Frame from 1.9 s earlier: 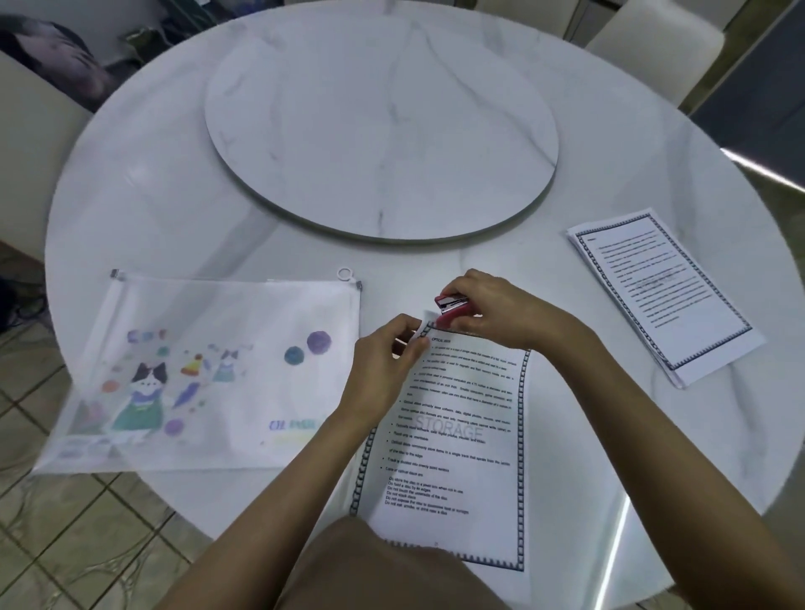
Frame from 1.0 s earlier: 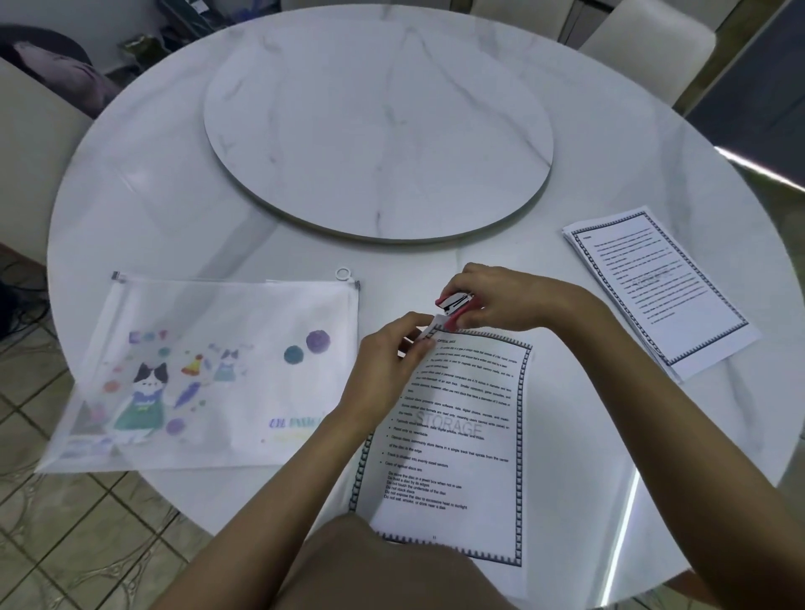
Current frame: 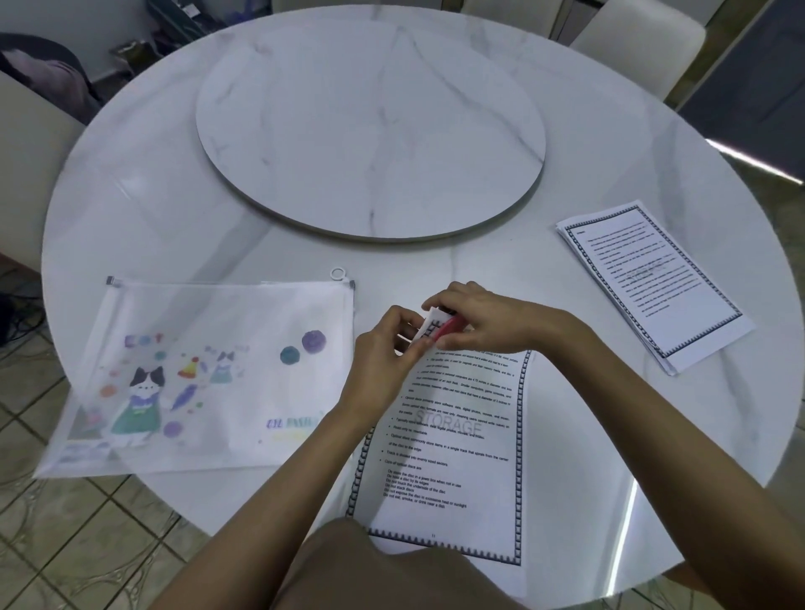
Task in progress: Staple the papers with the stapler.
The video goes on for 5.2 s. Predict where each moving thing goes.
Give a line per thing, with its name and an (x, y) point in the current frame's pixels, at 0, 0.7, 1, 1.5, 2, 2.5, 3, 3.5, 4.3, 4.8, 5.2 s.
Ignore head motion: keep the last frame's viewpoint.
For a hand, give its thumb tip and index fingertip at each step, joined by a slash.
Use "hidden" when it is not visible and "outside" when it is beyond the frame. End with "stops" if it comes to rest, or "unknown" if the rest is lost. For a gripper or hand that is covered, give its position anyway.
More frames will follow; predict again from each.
small red stapler: (448, 327) (452, 326) (451, 324) (451, 319) (452, 319) (447, 323) (468, 297) (549, 349) (558, 369) (566, 379) (566, 379)
printed paper stack (Optical Discs): (444, 447) (447, 445) (444, 444) (446, 442) (448, 445) (449, 445) (447, 435) (465, 420) (472, 412) stops
left hand: (434, 333)/(425, 326) (445, 336)/(432, 331) (438, 337)/(429, 330) (432, 344)/(427, 349) (433, 345)/(428, 351) (429, 343)/(422, 352) (426, 334)/(424, 342) (411, 337)/(409, 333) (424, 372)/(428, 344) (490, 365)/(494, 333) (584, 335)/(581, 309)
right hand: (431, 338)/(419, 306) (429, 339)/(426, 315) (429, 333)/(426, 312) (436, 321)/(425, 303) (434, 326)/(426, 306) (435, 336)/(433, 324) (450, 314)/(443, 283) (523, 356)/(529, 331) (541, 372)/(554, 346) (589, 357)/(595, 328) (672, 318)/(672, 290)

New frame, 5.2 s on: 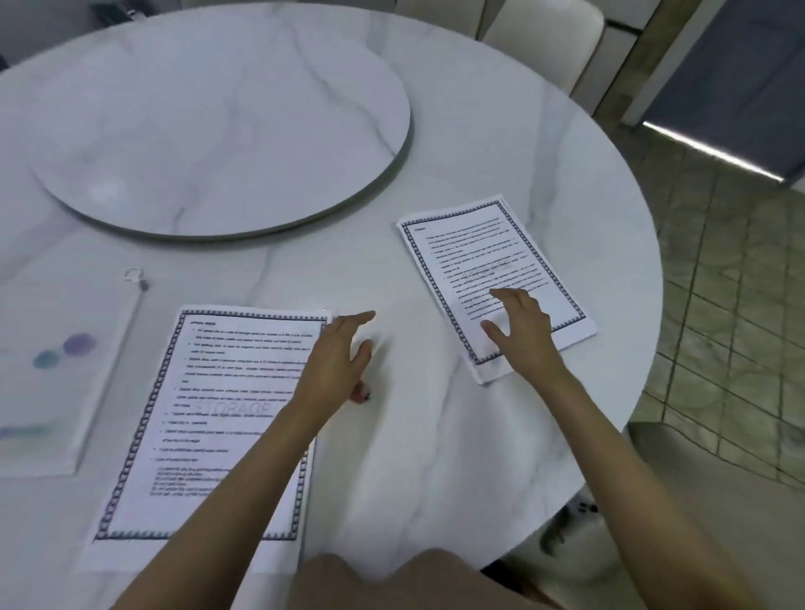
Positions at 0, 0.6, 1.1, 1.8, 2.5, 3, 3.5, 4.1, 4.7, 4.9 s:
printed paper stack (Storage): (493, 282) (494, 284) (501, 314) (506, 319) (526, 263) (526, 252) (489, 365) (468, 394) (461, 394) (458, 395)
left hand: (366, 338)/(372, 310) (446, 300)/(440, 282) (448, 307)/(442, 300) (455, 317)/(456, 300) (448, 213)/(459, 222) (454, 205)/(457, 219) (404, 295)/(404, 295) (370, 315)/(366, 311) (368, 312)/(361, 308) (364, 317)/(355, 311)
right hand: (485, 319)/(491, 289) (547, 282)/(550, 260) (549, 284)/(551, 279) (560, 299)/(546, 288) (592, 262)/(593, 261) (615, 228)/(589, 245) (541, 301)/(542, 320) (513, 322)/(506, 316) (375, 381)/(374, 364) (346, 386)/(352, 362)

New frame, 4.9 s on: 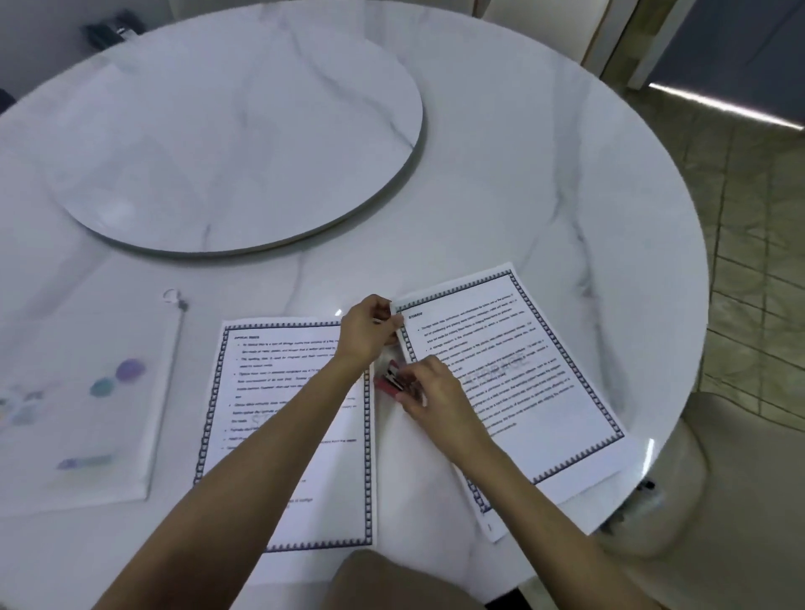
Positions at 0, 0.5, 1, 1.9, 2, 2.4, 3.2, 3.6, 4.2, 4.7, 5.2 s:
small red stapler: (398, 382) (397, 384) (487, 316) (440, 279) (438, 278) (436, 282) (441, 287) stops
left hand: (402, 317)/(393, 312) (396, 324)/(389, 316) (413, 319)/(410, 317) (435, 303)/(436, 294) (435, 302)/(436, 294) (433, 302)/(438, 294) (438, 298)/(437, 290) (440, 299)/(441, 289) (444, 356)/(443, 371) (437, 356)/(439, 374) (437, 353)/(437, 369)
right hand: (394, 389)/(397, 364) (385, 387)/(396, 361) (480, 317)/(469, 304) (439, 296)/(418, 269) (437, 297)/(414, 268) (437, 296)/(410, 269) (441, 291)/(421, 271) (438, 297)/(416, 276) (449, 285)/(432, 278) (441, 303)/(414, 279) (449, 300)/(433, 290)

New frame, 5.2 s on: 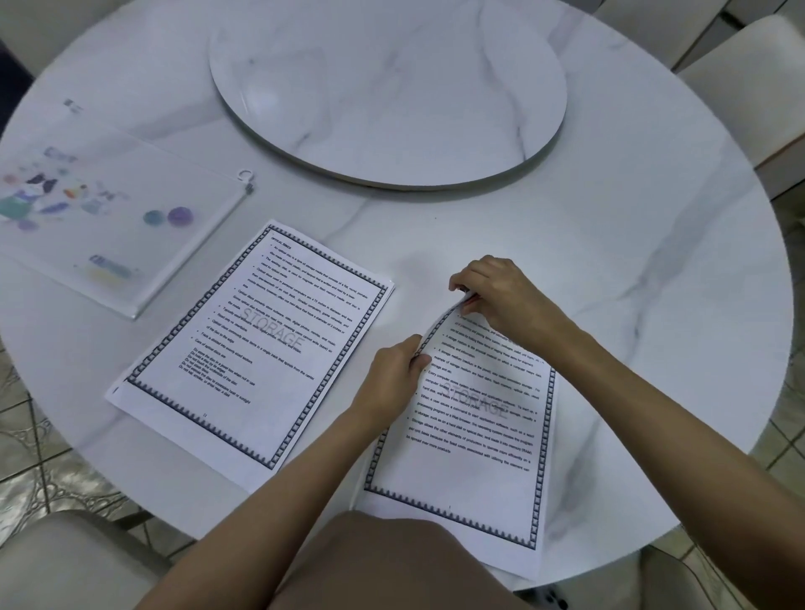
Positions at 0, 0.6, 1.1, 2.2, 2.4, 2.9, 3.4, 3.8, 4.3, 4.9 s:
small red stapler: (468, 298) (471, 302) (466, 301) (566, 330) (575, 339) (580, 347) stops
printed paper stack (Optical Discs): (260, 345) (260, 345) (260, 345) (260, 345) (260, 345) (260, 345) (260, 345) (260, 345) (191, 383) hidden
printed paper stack (Storage): (468, 421) (470, 426) (463, 429) (449, 409) (446, 407) (425, 381) (324, 349) (290, 350) (277, 365) (292, 222)
left hand: (427, 350)/(419, 363) (428, 345)/(433, 341) (425, 347)/(427, 350) (388, 349)/(395, 340) (385, 348)/(392, 334) (358, 325)/(371, 314) (252, 288)/(264, 279) (220, 288)/(223, 268) (217, 279)/(233, 277) (153, 177)/(170, 163)
right hand: (468, 310)/(458, 292) (465, 312)/(459, 299) (465, 311)/(458, 300) (545, 333)/(557, 310) (557, 340)/(573, 317) (508, 364)/(501, 357) (392, 330)/(382, 330) (326, 343)/(346, 341) (322, 340)/(322, 341) (306, 257)/(310, 245)

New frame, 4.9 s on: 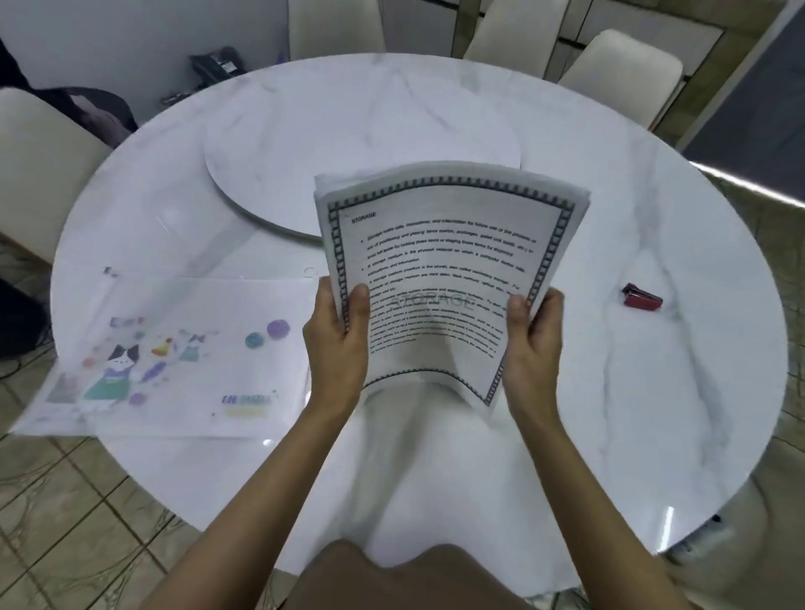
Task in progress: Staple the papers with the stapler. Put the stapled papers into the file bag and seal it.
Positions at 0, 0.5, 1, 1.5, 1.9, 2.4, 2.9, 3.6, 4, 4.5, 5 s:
printed paper stack (Storage): (440, 283) (428, 261) (427, 278) (433, 303) (438, 329) (443, 350) stops
translucent zip file bag with cat print: (180, 355) (180, 355) (180, 355) (180, 355) (187, 359) (209, 370) (238, 371) (225, 371) (246, 369) (242, 373) (255, 373)
left hand: (363, 284)/(359, 269) (358, 322)/(343, 298) (353, 338)/(346, 319) (284, 373)/(266, 347) (285, 383)/(268, 362) (301, 384)/(282, 359) (144, 368)/(118, 349) (126, 297)/(131, 279) (210, 283)/(218, 267) (300, 335)/(324, 314) (231, 344)/(227, 319)
right hand: (513, 296)/(508, 286) (464, 341)/(475, 320) (456, 352)/(453, 346) (475, 354)/(475, 337) (479, 360)/(478, 351) (505, 374)/(518, 357) (332, 349)/(346, 333) (316, 389)/(317, 398) (344, 424)/(341, 439) (470, 363)/(487, 363) (469, 376)/(528, 377)

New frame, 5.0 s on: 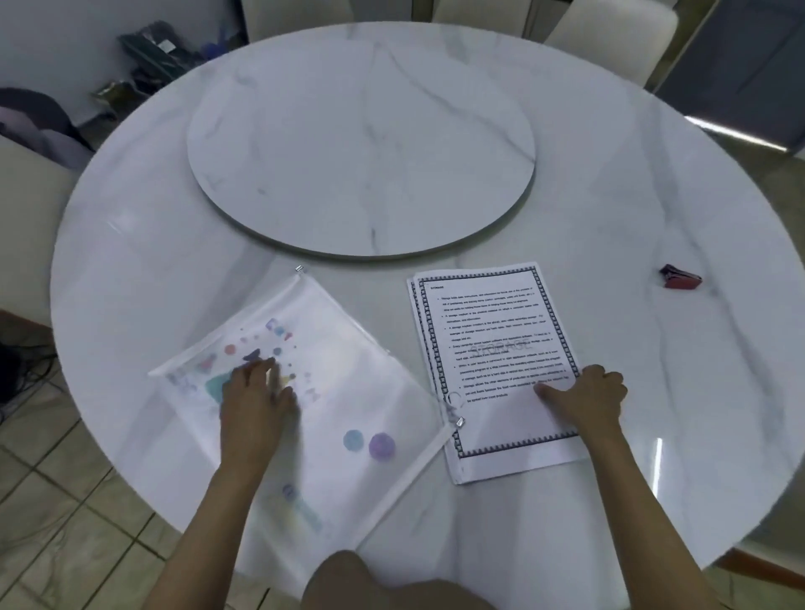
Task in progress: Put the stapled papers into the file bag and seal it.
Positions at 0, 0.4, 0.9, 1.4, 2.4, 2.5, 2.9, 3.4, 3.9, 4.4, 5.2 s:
printed paper stack (Storage): (501, 361) (501, 361) (501, 361) (502, 359) (513, 374) (520, 376) (538, 329) (551, 344) (515, 395) (500, 390) (483, 396)
translucent zip file bag with cat print: (308, 415) (311, 417) (295, 419) (299, 409) (276, 404) (277, 403) (306, 398) (321, 402) (329, 403) (336, 401) (335, 410)
left hand: (282, 392)/(270, 365) (273, 443)/(226, 423) (245, 422)/(220, 386) (315, 388)/(305, 366) (348, 390)/(350, 374) (347, 386)/(346, 366) (368, 377)/(363, 354) (391, 380)/(388, 362) (410, 384)/(401, 366) (415, 389)/(421, 363) (424, 400)/(426, 367)
right hand: (533, 386)/(590, 378) (534, 386)/(586, 371) (541, 378)/(575, 366) (552, 374)/(560, 377) (558, 374)/(542, 366) (582, 384)/(551, 368) (588, 341)/(578, 335) (586, 376)/(585, 362) (559, 408)/(557, 390) (549, 401)/(545, 388) (537, 370)/(526, 361)

